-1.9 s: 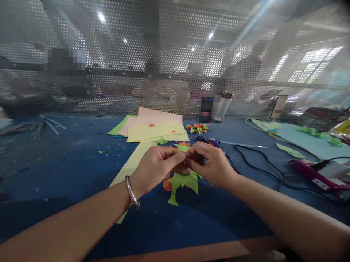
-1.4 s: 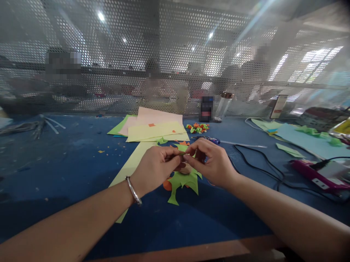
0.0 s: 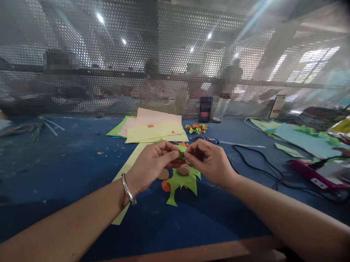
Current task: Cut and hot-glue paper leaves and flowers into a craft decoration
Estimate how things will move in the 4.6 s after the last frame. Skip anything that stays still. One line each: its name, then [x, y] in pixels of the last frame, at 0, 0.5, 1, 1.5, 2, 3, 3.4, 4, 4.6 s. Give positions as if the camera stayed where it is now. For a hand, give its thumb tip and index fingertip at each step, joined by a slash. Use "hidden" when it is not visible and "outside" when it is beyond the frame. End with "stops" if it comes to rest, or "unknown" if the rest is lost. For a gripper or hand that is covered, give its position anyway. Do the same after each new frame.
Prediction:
small green paper leaf: [182, 154] [183, 153] [181, 155] [179, 157] [180, 154] [176, 170] [178, 169] hidden hidden
left hand: [185, 153]/[181, 153] [186, 155]/[182, 153] [188, 159]/[183, 156] [187, 165]/[186, 169] [188, 165]/[182, 171] [169, 189]/[168, 184] [171, 190]/[168, 183] [171, 186]/[170, 180] [168, 191]/[171, 182]
right hand: [187, 156]/[188, 157] [187, 155]/[188, 156] [185, 156]/[187, 158] [183, 157]/[185, 159] [184, 157]/[186, 159] [183, 171]/[184, 173] [186, 172]/[186, 174] stops

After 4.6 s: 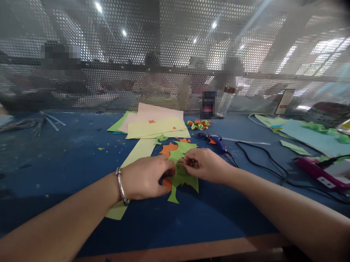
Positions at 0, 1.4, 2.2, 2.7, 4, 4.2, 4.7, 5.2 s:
orange paper circle: [167, 184] [174, 153] [177, 152] [178, 151] [179, 155] [178, 155] [179, 157] [181, 157]
left hand: [169, 187]/[172, 178] [180, 158]/[177, 155] [183, 155]/[179, 155] [187, 156]/[180, 153] [179, 159]/[178, 162] [180, 160]/[177, 162] [176, 164]/[173, 165] [177, 164]/[175, 165]
right hand: [189, 168]/[189, 170] [184, 161]/[182, 156] [185, 161]/[181, 162] [186, 156]/[186, 157] [185, 159]/[184, 160] [184, 160]/[184, 162] [188, 164]/[186, 164] [190, 164]/[188, 164]

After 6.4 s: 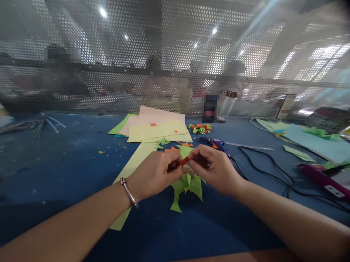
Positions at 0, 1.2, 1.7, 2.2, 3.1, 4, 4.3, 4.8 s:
small green paper leaf: [188, 180] [188, 180] [188, 180] [188, 180] [188, 180] [188, 180] [188, 180] [183, 173]
left hand: [181, 168]/[179, 172] [186, 162]/[186, 159] [188, 159]/[186, 158] [191, 165]/[191, 159] [189, 166]/[184, 162] [194, 169]/[191, 157] [194, 172]/[187, 164] [184, 169]/[179, 174]

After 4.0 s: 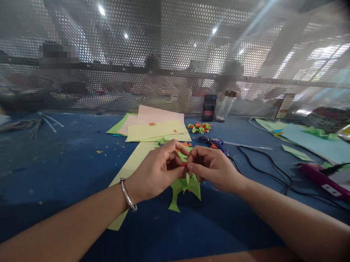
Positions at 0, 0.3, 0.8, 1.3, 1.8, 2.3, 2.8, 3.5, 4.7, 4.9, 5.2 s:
small green paper leaf: [185, 180] [185, 180] [181, 173] [177, 165] [179, 165] [182, 160] [181, 159] [179, 157] [179, 159] [181, 158] [183, 156]
orange paper circle: [185, 165] [188, 158] [186, 157] [188, 155] [187, 157] [184, 158] [184, 158] [186, 158] [182, 162] stops
left hand: [193, 169]/[190, 157] [192, 171]/[186, 163] [183, 169]/[178, 174] [180, 158]/[178, 167] [183, 156]/[180, 162] [184, 160]/[182, 156] [184, 158]/[177, 155] [180, 157]/[177, 152] [184, 165]/[181, 155] [185, 167]/[182, 152] [186, 164]/[181, 149]
right hand: [187, 167]/[191, 168] [190, 159]/[194, 161] [189, 158]/[194, 160] [191, 156]/[196, 158] [190, 158]/[194, 159] [189, 160]/[190, 161] [188, 160]/[188, 157] [191, 163]/[193, 163] [188, 165]/[183, 164] [189, 164]/[186, 163] [187, 162]/[189, 159]

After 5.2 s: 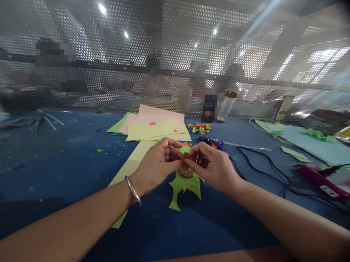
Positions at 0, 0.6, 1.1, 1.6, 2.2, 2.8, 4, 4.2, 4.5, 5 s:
small green paper leaf: [184, 155] hidden hidden hidden [184, 161] [184, 160] [184, 152] [187, 155] [185, 154] [170, 142]
orange paper circle: [184, 161] [183, 161] [183, 161] [184, 160] [183, 165] [184, 162] [184, 157] [182, 158] [181, 161] [167, 147]
left hand: [187, 163]/[182, 148] [186, 161]/[181, 149] [187, 165]/[180, 142] [187, 161]/[182, 153] [185, 163]/[182, 164] [183, 163]/[183, 163] [188, 156]/[180, 149] [189, 158]/[183, 152] [184, 159]/[181, 160] [169, 148]/[167, 145]
right hand: [188, 162]/[189, 159] [186, 160]/[189, 159] [185, 163]/[187, 165] [186, 161]/[189, 163] [185, 165]/[187, 165] [188, 165]/[189, 165] [188, 157]/[188, 154] [186, 162]/[185, 155] [188, 159]/[187, 154] [216, 147]/[220, 146]

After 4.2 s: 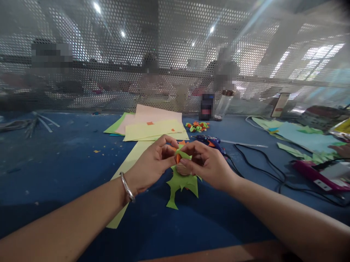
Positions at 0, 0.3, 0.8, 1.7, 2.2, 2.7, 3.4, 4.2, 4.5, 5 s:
small green paper leaf: [183, 154] [182, 153] [167, 141] [163, 139] [166, 142] [164, 139] [169, 140] stops
orange paper circle: [178, 158] [177, 160] [164, 147] [161, 145] [163, 149] [162, 145] [166, 146] stops
blue hot glue gun: [212, 140] [212, 140] [211, 139] [228, 112] [245, 102] [221, 122] [203, 140] [201, 143] stops
left hand: [185, 157]/[179, 151] [180, 158]/[177, 159] [166, 148]/[163, 145] [164, 145]/[161, 143] [166, 149]/[164, 147] [165, 145]/[161, 143] [168, 147]/[166, 145] stops
right hand: [182, 161]/[181, 154] [185, 159]/[184, 153] [213, 145]/[217, 144] [231, 116]/[228, 119] [247, 107]/[241, 115] [209, 134]/[211, 140] [197, 150]/[196, 152] stops

